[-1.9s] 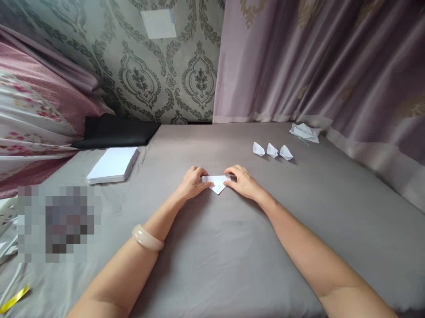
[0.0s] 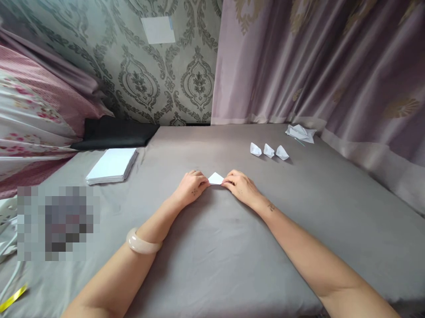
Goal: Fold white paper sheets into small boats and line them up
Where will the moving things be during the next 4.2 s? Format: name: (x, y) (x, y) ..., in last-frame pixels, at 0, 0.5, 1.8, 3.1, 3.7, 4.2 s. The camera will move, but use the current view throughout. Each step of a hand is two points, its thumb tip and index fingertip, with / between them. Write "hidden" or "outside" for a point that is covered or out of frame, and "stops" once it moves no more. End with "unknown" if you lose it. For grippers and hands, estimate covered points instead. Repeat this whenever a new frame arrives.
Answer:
left hand: (209, 183)/(209, 186) (207, 182)/(206, 186) (204, 181)/(200, 185) (212, 197)/(216, 193) (198, 190)/(202, 191) (217, 181)/(217, 184)
right hand: (223, 183)/(221, 185) (227, 180)/(225, 185) (226, 181)/(235, 186) (217, 195)/(213, 182) (226, 186)/(226, 188) (228, 182)/(223, 178)

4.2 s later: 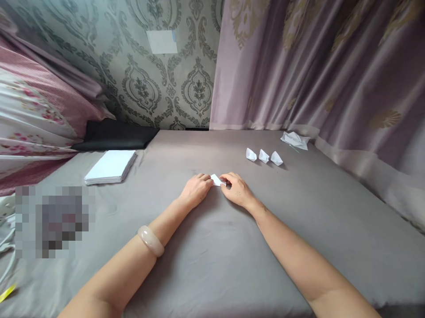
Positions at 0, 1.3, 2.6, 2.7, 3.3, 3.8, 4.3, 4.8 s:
folded white paper sheet: (216, 180) (221, 190) (225, 198) (225, 198) (227, 198) (227, 198) (226, 203) (223, 202)
left hand: (212, 184)/(212, 186) (220, 184)/(222, 184) (227, 190)/(231, 189) (227, 190)/(231, 188) (228, 190)/(232, 190) (227, 190)/(230, 189) (228, 190)/(230, 188) (223, 188)/(225, 188)
right hand: (223, 185)/(219, 181) (231, 191)/(223, 187) (228, 187)/(226, 190) (227, 188)/(226, 191) (230, 185)/(226, 191) (228, 187)/(224, 191) (228, 187)/(225, 193) (226, 191)/(224, 197)

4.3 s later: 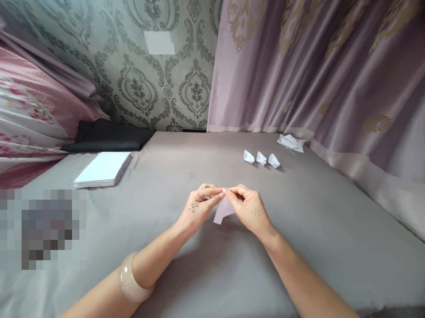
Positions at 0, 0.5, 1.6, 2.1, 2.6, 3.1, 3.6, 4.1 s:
folded white paper sheet: (224, 207) (221, 206) (225, 212) (222, 214) (221, 215) (224, 214) (225, 216) (238, 221)
left hand: (226, 194)/(229, 192) (222, 191)/(223, 191) (219, 194)/(220, 198) (216, 199)/(217, 201) (219, 191)/(218, 198) (221, 193)/(222, 198) (220, 195)/(221, 198) (220, 204)/(228, 205)
right hand: (226, 190)/(223, 196) (224, 194)/(222, 200) (223, 194)/(222, 194) (226, 198)/(219, 199) (225, 201)/(216, 202) (222, 196)/(219, 200) (223, 197)/(223, 201) unknown

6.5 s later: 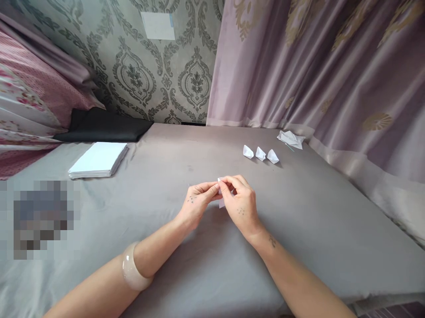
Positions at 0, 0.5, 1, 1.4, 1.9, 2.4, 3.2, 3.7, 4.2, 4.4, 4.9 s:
folded white paper sheet: (221, 194) (225, 200) (224, 199) (224, 199) (220, 200) (220, 203) (216, 208) (213, 205) (218, 206) (220, 206) (225, 197)
left hand: (221, 184)/(227, 182) (222, 184)/(225, 184) (222, 184)/(224, 185) (222, 184)/(223, 186) (218, 181)/(219, 183) (218, 187)/(218, 190) (214, 190)/(213, 193) (215, 183)/(211, 188) (221, 184)/(219, 190) (222, 186)/(220, 191) (221, 185)/(223, 185)
right hand: (223, 183)/(219, 182) (224, 182)/(220, 185) (223, 183)/(221, 190) (223, 185)/(222, 191) (221, 184)/(217, 186) (220, 187)/(219, 186) (222, 191)/(215, 192) (219, 196)/(210, 190) (218, 189)/(214, 191) (218, 189)/(217, 192) (225, 183)/(223, 184)

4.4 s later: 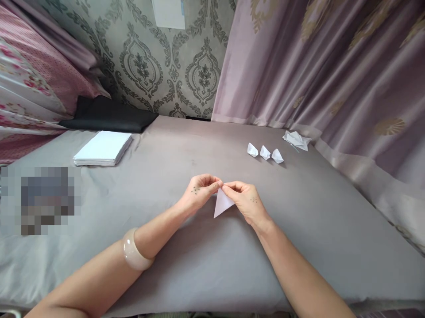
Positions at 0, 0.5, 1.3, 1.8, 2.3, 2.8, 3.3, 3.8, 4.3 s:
folded white paper sheet: (222, 201) (229, 193) (232, 192) (220, 185) (218, 183) (218, 183) (216, 187) (220, 197) (221, 199)
left hand: (226, 182)/(223, 187) (225, 181)/(227, 182) (232, 189)/(232, 186) (223, 183)/(220, 183) (217, 183)/(215, 185) (214, 184)/(216, 176) (214, 185)/(216, 177) (216, 190)/(227, 186) (219, 193)/(226, 191)
right hand: (222, 185)/(220, 188) (229, 179)/(226, 181) (233, 177)/(230, 179) (224, 182)/(225, 173) (223, 183)/(218, 181) (225, 185)/(220, 183) (227, 188)/(222, 186) (235, 180)/(226, 179) (229, 186)/(225, 189)

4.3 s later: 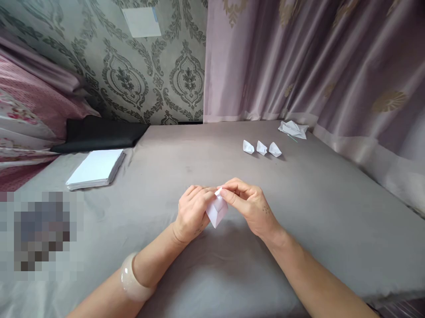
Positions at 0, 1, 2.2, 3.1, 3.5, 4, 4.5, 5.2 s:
folded white paper sheet: (216, 208) (226, 195) (226, 195) (226, 198) (227, 199) (220, 192) (217, 191) (214, 192)
left hand: (214, 201)/(220, 199) (221, 194)/(224, 191) (218, 193)/(223, 192) (219, 195)/(222, 197) (223, 193)/(222, 201) (220, 190)/(220, 197) (218, 186)/(217, 191) (215, 181)/(212, 192)
right hand: (222, 193)/(219, 196) (227, 185)/(226, 188) (225, 188)/(225, 194) (223, 193)/(223, 195) (225, 185)/(223, 194) (224, 184)/(220, 197) (218, 190)/(216, 199) (213, 199)/(215, 207)

